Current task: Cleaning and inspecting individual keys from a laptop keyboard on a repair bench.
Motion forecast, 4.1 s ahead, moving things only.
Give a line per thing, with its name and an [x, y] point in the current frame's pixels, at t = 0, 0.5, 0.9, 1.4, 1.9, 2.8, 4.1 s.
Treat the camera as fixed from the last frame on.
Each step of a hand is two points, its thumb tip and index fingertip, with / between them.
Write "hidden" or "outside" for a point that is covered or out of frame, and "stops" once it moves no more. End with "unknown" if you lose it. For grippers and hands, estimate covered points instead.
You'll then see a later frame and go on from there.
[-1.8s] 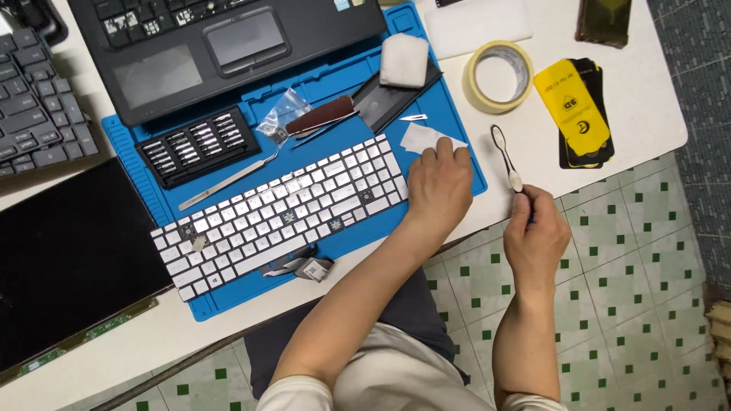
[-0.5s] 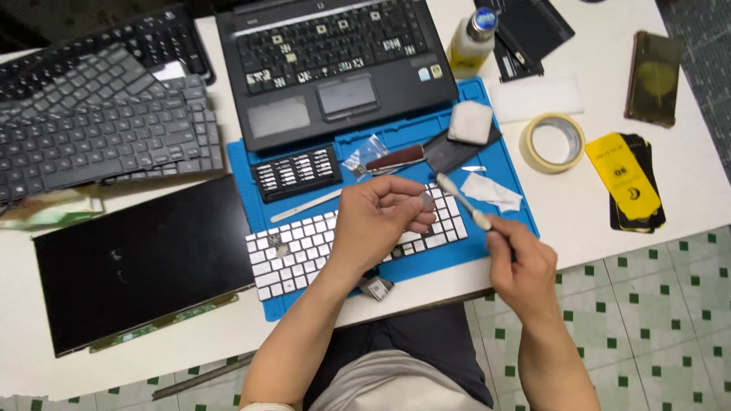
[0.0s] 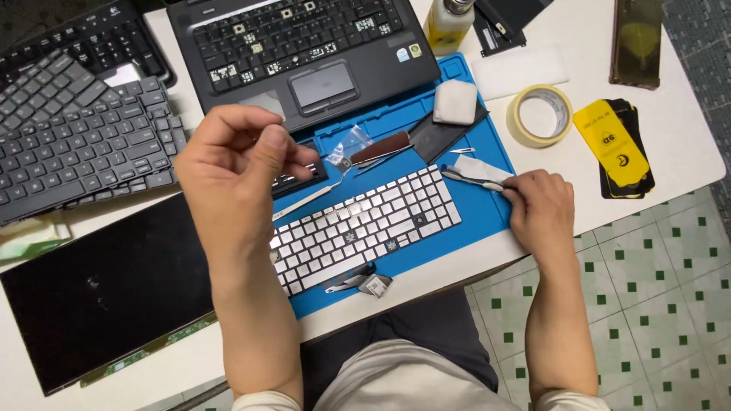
small silver keycap: [267, 105] [338, 145] [340, 136] [336, 139] [345, 132] [341, 127] [338, 124]
small thin metal blade: [463, 151] [467, 136] [472, 120] [355, 119] [349, 124] [342, 122] [342, 120]
left hand: [283, 124]/[278, 125] [343, 149]/[347, 130] [340, 144]/[347, 124] [341, 153]/[336, 126] [342, 123]/[354, 120] [335, 117]/[347, 114] [329, 116]/[342, 111]
right hand: [509, 188]/[505, 184] [463, 154]/[466, 151] [482, 122]/[479, 125] [363, 103]/[361, 108] [362, 126]/[355, 132] [351, 109]/[341, 120] [354, 113]/[344, 122]

